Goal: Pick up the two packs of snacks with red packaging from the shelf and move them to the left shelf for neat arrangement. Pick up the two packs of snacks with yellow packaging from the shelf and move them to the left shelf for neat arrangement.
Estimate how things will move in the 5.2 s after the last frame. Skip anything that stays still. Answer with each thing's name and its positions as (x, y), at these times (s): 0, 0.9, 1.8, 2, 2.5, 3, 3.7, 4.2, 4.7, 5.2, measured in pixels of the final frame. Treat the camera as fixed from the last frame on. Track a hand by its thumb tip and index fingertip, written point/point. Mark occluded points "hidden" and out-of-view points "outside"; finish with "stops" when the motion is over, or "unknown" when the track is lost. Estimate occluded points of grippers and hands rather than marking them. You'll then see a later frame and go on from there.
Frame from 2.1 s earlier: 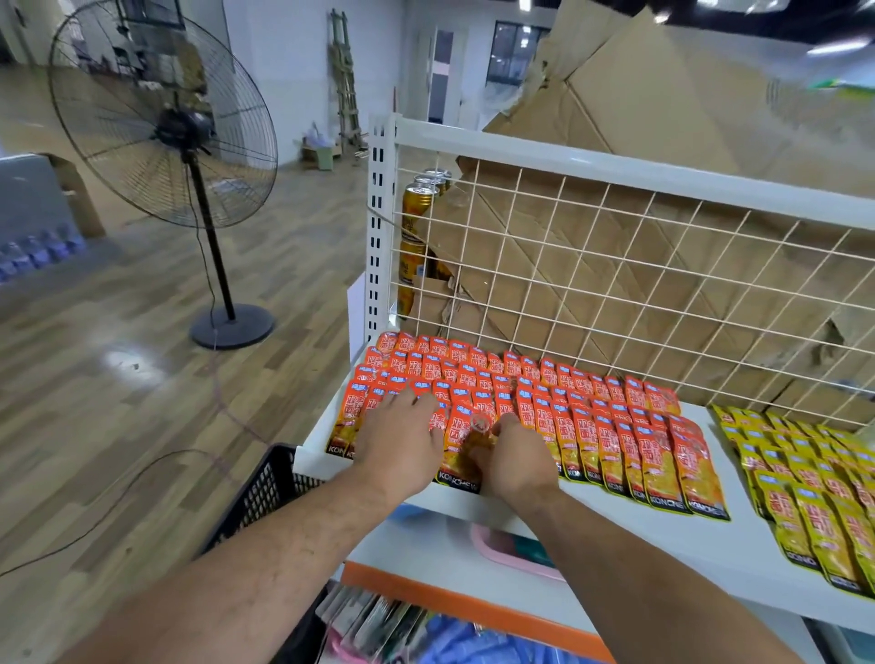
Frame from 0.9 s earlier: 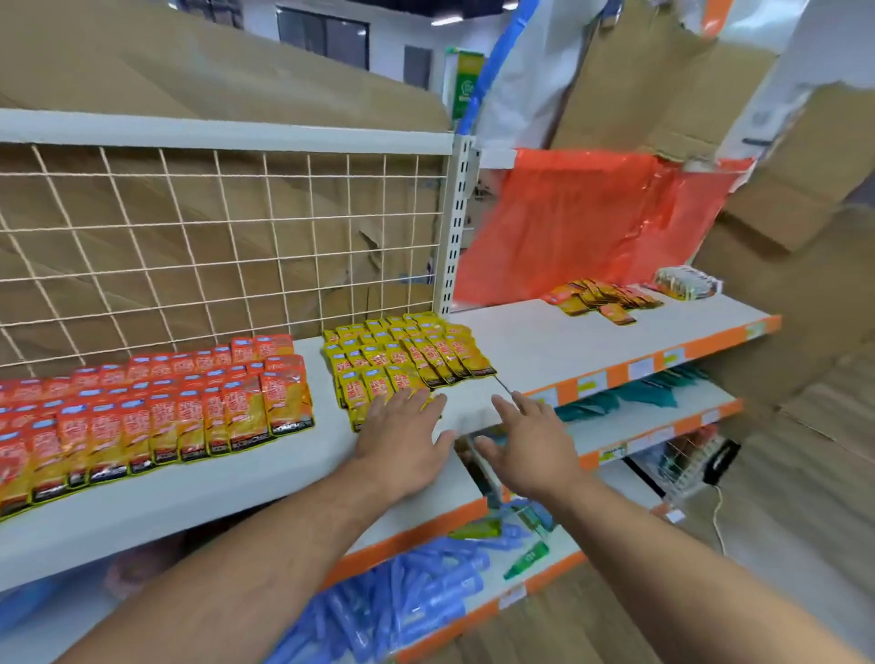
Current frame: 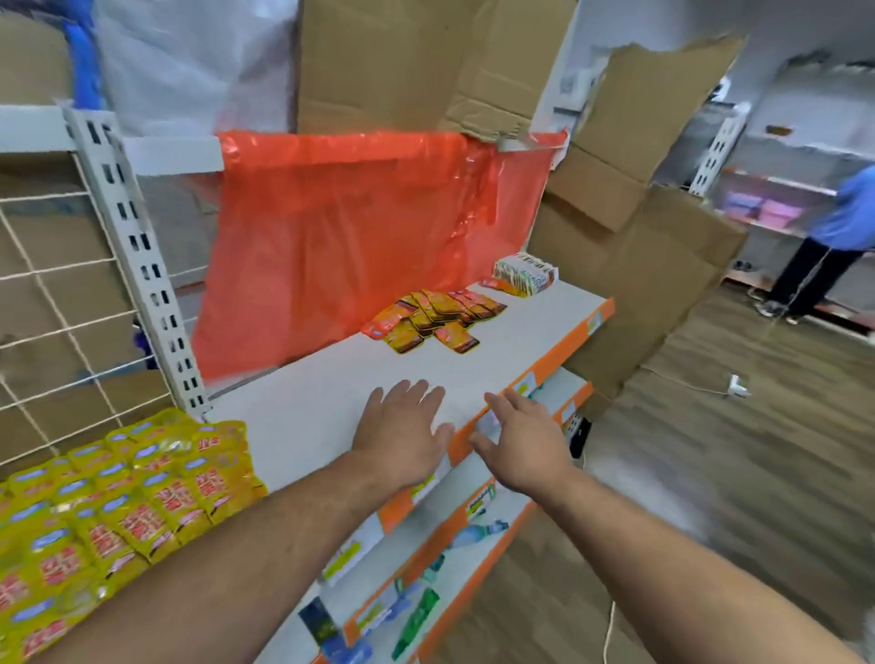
red Konchew snack pack: hidden (480, 304) (480, 304) (483, 305) (481, 301) (482, 303) (487, 311) (483, 314) (434, 360) (304, 520)
red Konchew snack pack: (500, 286) (500, 286) (495, 289) (498, 287) (502, 300) (507, 296) (507, 287) (498, 299) (451, 341) (338, 467)
left hand: (449, 419)/(441, 382) (495, 318)/(483, 300) (514, 323)/(491, 304) (513, 322)/(492, 314) (495, 308)/(477, 295) (500, 309)/(478, 297) (497, 302)/(504, 302) (504, 312)/(512, 304) (461, 357)/(470, 350) (335, 516)/(351, 529)
right hand: (470, 429)/(488, 389) (503, 327)/(508, 305) (510, 317)/(503, 290) (512, 315)/(502, 303) (508, 309)/(511, 292) (509, 308)/(514, 296) (514, 296)/(520, 293) (511, 304)/(508, 288) (463, 333)/(464, 336) (355, 458)/(367, 453)

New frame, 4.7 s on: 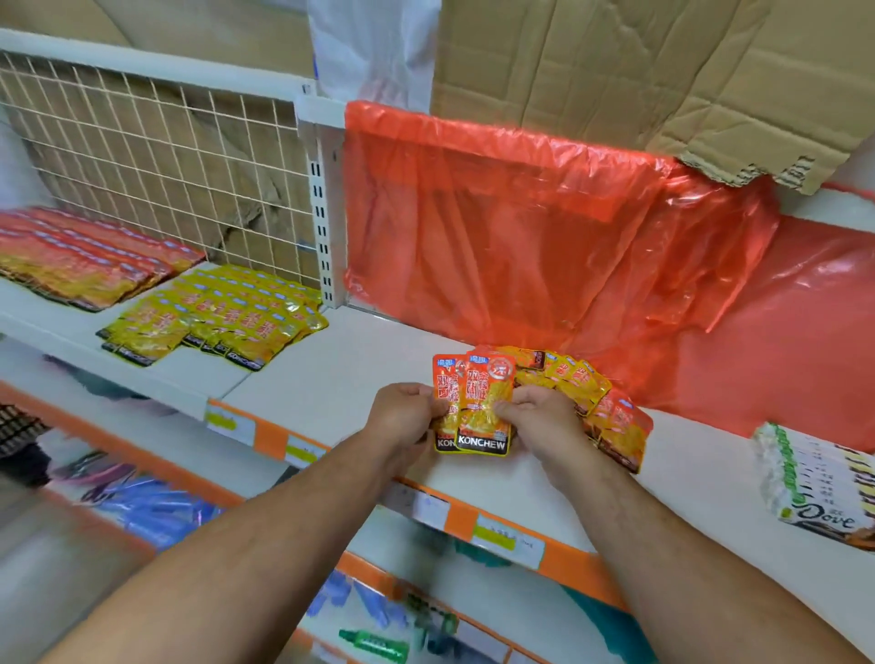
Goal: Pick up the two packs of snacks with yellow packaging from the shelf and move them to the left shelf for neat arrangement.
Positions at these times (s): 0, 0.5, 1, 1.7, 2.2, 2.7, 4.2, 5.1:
red Konchew snack pack: (446, 403) (181, 363) (33, 332) outside outside outside hidden outside
red Konchew snack pack: (484, 405) (201, 354) (30, 306) outside outside outside outside outside
left hand: (447, 414)/(444, 409) (195, 369)/(161, 368) (45, 340)/(37, 333) outside outside outside outside (61, 292)/(107, 274)
right hand: (492, 405)/(500, 413) (248, 361)/(251, 364) (95, 323)/(100, 319) (46, 249)/(56, 246) (12, 237)/(10, 228) outside outside (83, 313)/(138, 290)

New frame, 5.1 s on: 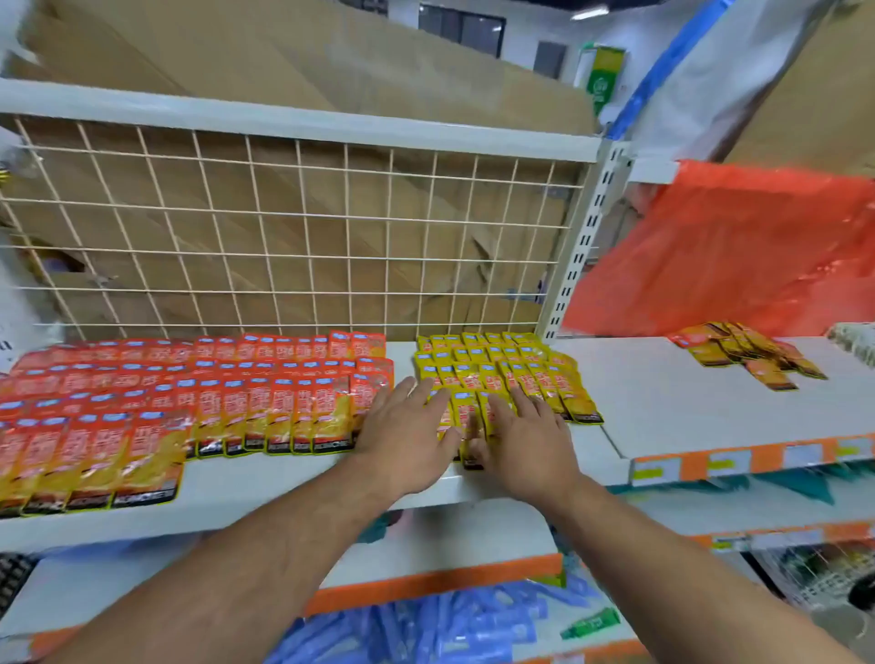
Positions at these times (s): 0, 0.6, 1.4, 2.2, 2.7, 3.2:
red Konchew snack pack: hidden hidden hidden hidden (796, 340) (818, 348)
red Konchew snack pack: hidden hidden hidden (799, 347) (814, 356) (842, 372)
left hand: (464, 423)/(451, 386) (667, 438)/(649, 398) (759, 379)/(751, 356) (804, 355)/(787, 361) (812, 369)/(797, 366) (825, 371)/(823, 361)
right hand: (471, 438)/(492, 390) (681, 443)/(698, 404) (769, 394)/(791, 373) (804, 359)/(800, 355) (823, 361)/(810, 356) (837, 376)/(847, 371)

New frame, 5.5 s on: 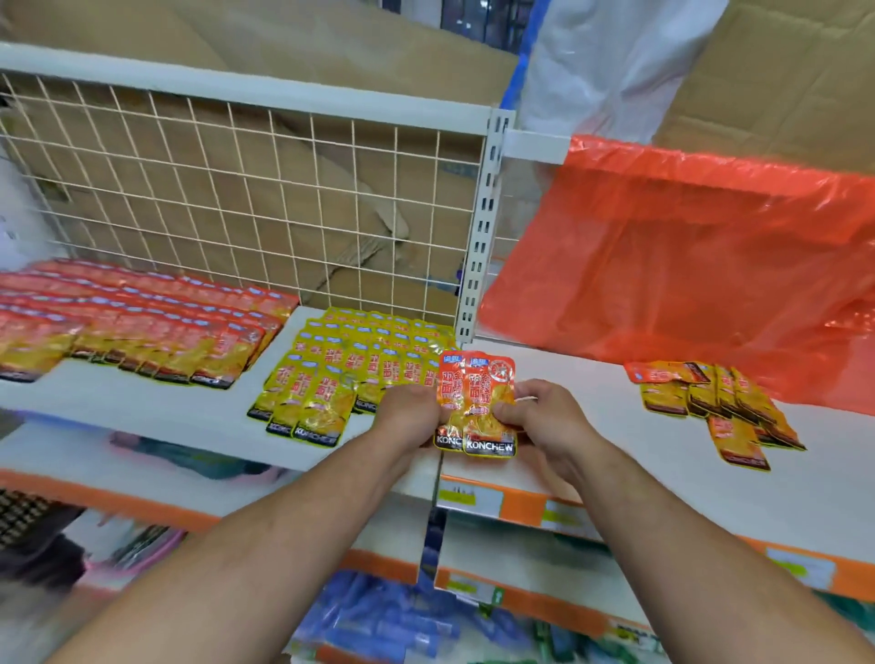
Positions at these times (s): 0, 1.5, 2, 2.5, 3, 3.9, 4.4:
red Konchew snack pack: (450, 400) (73, 345) (43, 348) (38, 348) (27, 338) (25, 338) hidden
red Konchew snack pack: (488, 405) (42, 331) (16, 328) (11, 329) (10, 341) (8, 342) hidden
left hand: (442, 411)/(435, 411) (55, 350)/(56, 351) (20, 352)/(20, 351) (25, 342)/(18, 336) (6, 327)/(17, 313) (23, 339)/(42, 312) (106, 353)/(130, 328)
right hand: (489, 412)/(499, 400) (121, 350)/(127, 334) (92, 348)/(100, 335) (87, 348)/(96, 335) (87, 357)/(83, 352) (74, 345)/(93, 349) (114, 367)/(161, 331)

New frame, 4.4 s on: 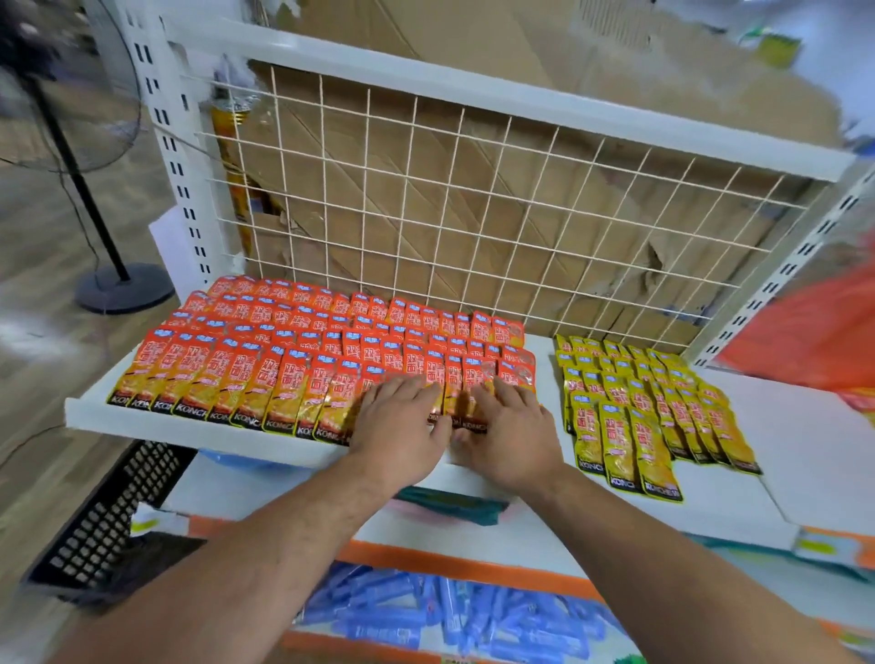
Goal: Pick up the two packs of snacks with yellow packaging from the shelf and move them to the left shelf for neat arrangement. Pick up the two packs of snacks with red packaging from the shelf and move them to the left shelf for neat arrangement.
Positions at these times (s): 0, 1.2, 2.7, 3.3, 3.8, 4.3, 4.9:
left hand: (446, 410)/(439, 376) (864, 498)/(815, 477) outside outside outside outside outside
right hand: (454, 425)/(472, 379) outside outside outside outside outside outside

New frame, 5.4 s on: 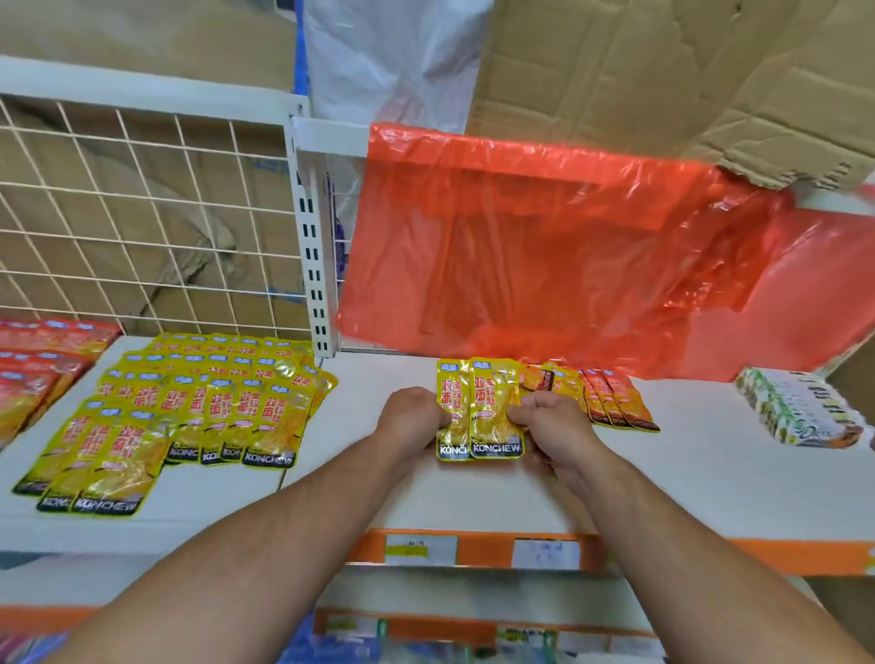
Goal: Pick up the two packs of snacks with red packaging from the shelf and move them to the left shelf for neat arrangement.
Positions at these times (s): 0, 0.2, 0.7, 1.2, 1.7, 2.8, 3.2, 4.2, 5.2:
yellow Konchew snack pack: (454, 409) (425, 432) (329, 469) (161, 458) (115, 465) (96, 459) (103, 455) (112, 482) hidden
yellow Konchew snack pack: (496, 408) (469, 427) (378, 452) (220, 446) (161, 451) (147, 470) (148, 471) (160, 486) hidden
left hand: (446, 423)/(439, 418) (415, 443)/(407, 439) (324, 478)/(305, 474) (175, 470)/(135, 469) (122, 469)/(116, 460) (134, 438)/(138, 393) (132, 452)/(151, 409) (446, 538)/(453, 476) (635, 444)/(627, 410)
right hand: (508, 415)/(523, 419) (479, 427)/(490, 432) (395, 449)/(400, 453) (261, 445)/(265, 446) (218, 457)/(218, 457) (198, 469)/(200, 481) (199, 463)/(217, 463) (484, 557)/(522, 507) (654, 461)/(669, 432)

